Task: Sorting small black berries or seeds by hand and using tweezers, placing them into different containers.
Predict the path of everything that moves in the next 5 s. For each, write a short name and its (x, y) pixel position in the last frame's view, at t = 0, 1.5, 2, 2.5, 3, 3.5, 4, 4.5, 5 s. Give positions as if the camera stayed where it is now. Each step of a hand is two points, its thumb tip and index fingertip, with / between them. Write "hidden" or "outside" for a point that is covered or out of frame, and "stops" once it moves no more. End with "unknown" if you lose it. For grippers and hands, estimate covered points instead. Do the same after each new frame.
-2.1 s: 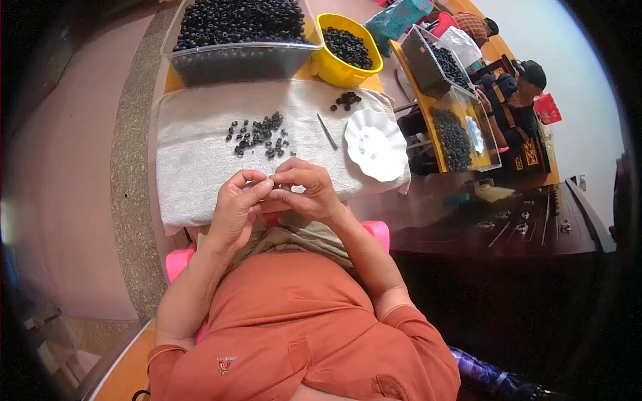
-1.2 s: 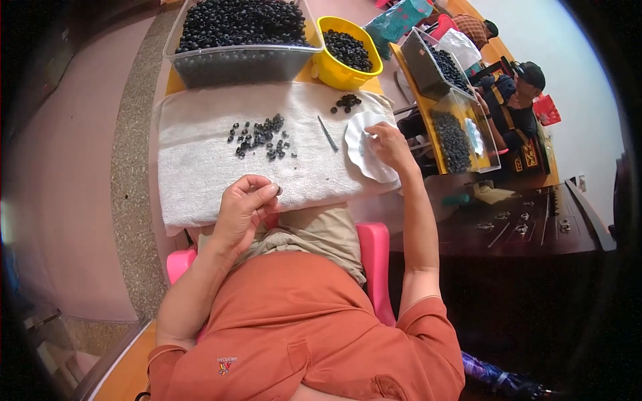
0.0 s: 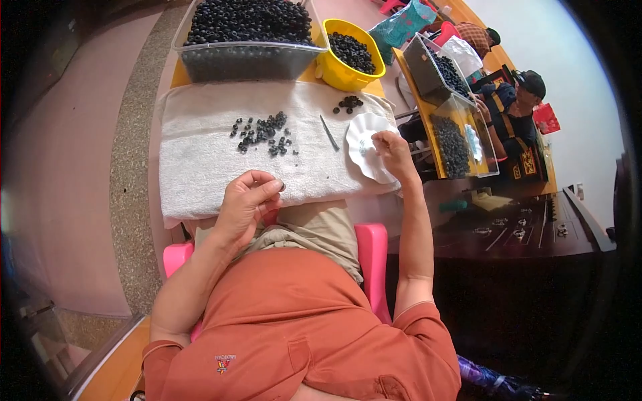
small black plastic cap: (282, 186) (284, 189) (284, 190) (284, 190) (286, 191) (298, 188) (310, 186) (372, 166) (379, 163)
right hand: (377, 140)/(375, 138) (373, 158)/(375, 155) (369, 156)/(370, 152) (367, 154)/(368, 149) (378, 149)/(376, 144) (379, 147)/(376, 142) (375, 155)/(374, 152) (373, 165)/(377, 158) (380, 167)/(382, 160)

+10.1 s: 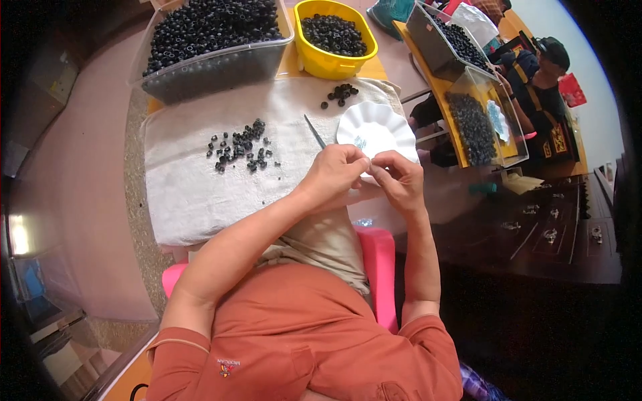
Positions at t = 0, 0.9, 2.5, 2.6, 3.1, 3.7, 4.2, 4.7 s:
small black plastic cap: (369, 163) (371, 158) (360, 170) (356, 193) (323, 227) (306, 218) hidden hidden
left hand: (369, 161)/(367, 167) (370, 159)/(369, 166) (359, 174)/(358, 169) (350, 196)/(352, 190) (320, 228)/(316, 220) (299, 219)/(294, 213) (285, 207)/(283, 202) (272, 198)/(270, 195)
right hand: (372, 168)/(372, 164) (375, 161)/(371, 158) (389, 171)/(389, 165) (368, 187)/(367, 183) (329, 230)/(326, 222) (308, 228)/(303, 219) (293, 160)/(290, 151) (283, 150)/(279, 143)

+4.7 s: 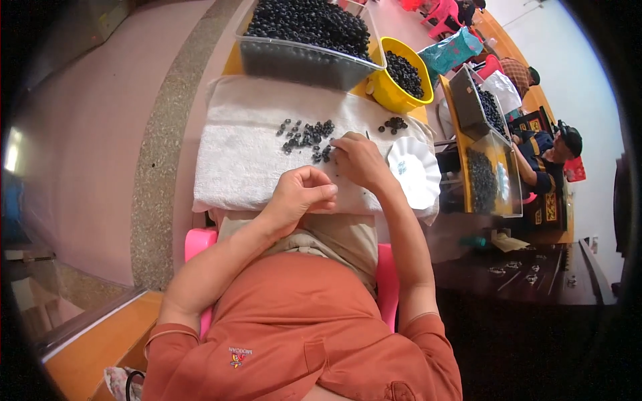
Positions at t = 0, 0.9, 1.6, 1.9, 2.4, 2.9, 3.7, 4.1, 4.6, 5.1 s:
small black plastic insert: (333, 147) (348, 154) (345, 157) (342, 162) (331, 175) stops
left hand: (333, 188)/(329, 186) (331, 185)/(326, 182) (329, 184)/(324, 181) (328, 182)/(323, 179) (326, 178)/(321, 172) (327, 182)/(322, 173) (327, 183)/(319, 176) (327, 178)/(321, 169) (323, 174)/(316, 168) (323, 175)/(315, 169)
right hand: (339, 153)/(337, 146) (351, 156)/(343, 149) (351, 155)/(343, 152) (348, 161)/(344, 158) (337, 177)/(334, 171) (336, 179)/(333, 175) (334, 181)/(332, 177) (334, 176)/(329, 172) (327, 188)/(325, 168) (322, 186)/(324, 167)

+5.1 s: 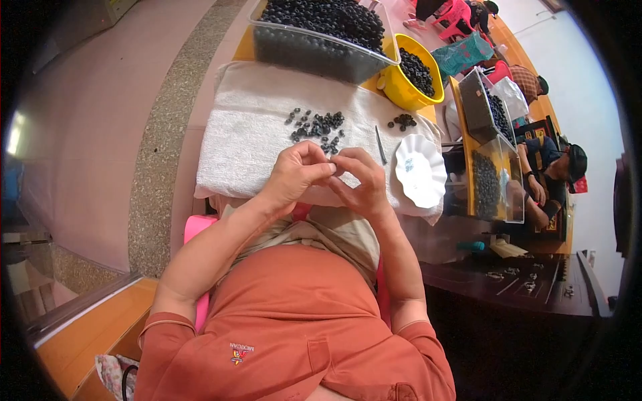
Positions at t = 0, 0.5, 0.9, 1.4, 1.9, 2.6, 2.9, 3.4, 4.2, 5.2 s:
small black plastic cap: (333, 164) (338, 164) (336, 168) (334, 168) (378, 140) hidden hidden hidden hidden hidden
small black plastic insert: (339, 165) (339, 163) (337, 167) (358, 153) (378, 140) hidden hidden hidden hidden hidden
left hand: (332, 167)/(324, 161) (332, 167)/(326, 160) (332, 171)/(323, 163) (331, 170)/(321, 164) (332, 165)/(325, 165) (322, 152)/(315, 154) (317, 149)/(312, 149) (298, 131)/(292, 132) (285, 121)/(277, 121) (313, 148)/(317, 154)
right hand: (329, 179)/(333, 159) (334, 174)/(340, 157) (334, 177)/(339, 159) (331, 178)/(336, 162) (373, 145)/(385, 134) (353, 137)/(353, 127) (344, 139)/(344, 132) (330, 135)/(331, 127) (339, 138)/(337, 130) (333, 165)/(338, 161)

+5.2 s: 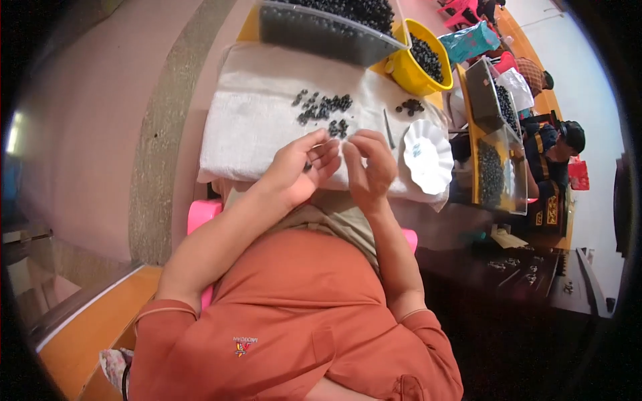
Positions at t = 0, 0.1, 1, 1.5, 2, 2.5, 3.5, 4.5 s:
small black plastic cap: (307, 166) (315, 158) (350, 164) (351, 169) (350, 166) (348, 164) (345, 157) (356, 173)
left hand: (319, 131)/(324, 137) (318, 132)/(326, 141) (343, 154)/(349, 152) (346, 164)/(347, 156) (342, 162)/(346, 155) (342, 161)/(342, 155) (337, 154)/(336, 150) (352, 169)/(353, 168)
right hand: (340, 148)/(346, 144) (341, 163)/(351, 157) (344, 167)/(352, 157) (347, 179)/(347, 164) (347, 173)/(350, 160) (342, 173)/(345, 161) (427, 172)/(423, 170) (361, 174)/(361, 169)

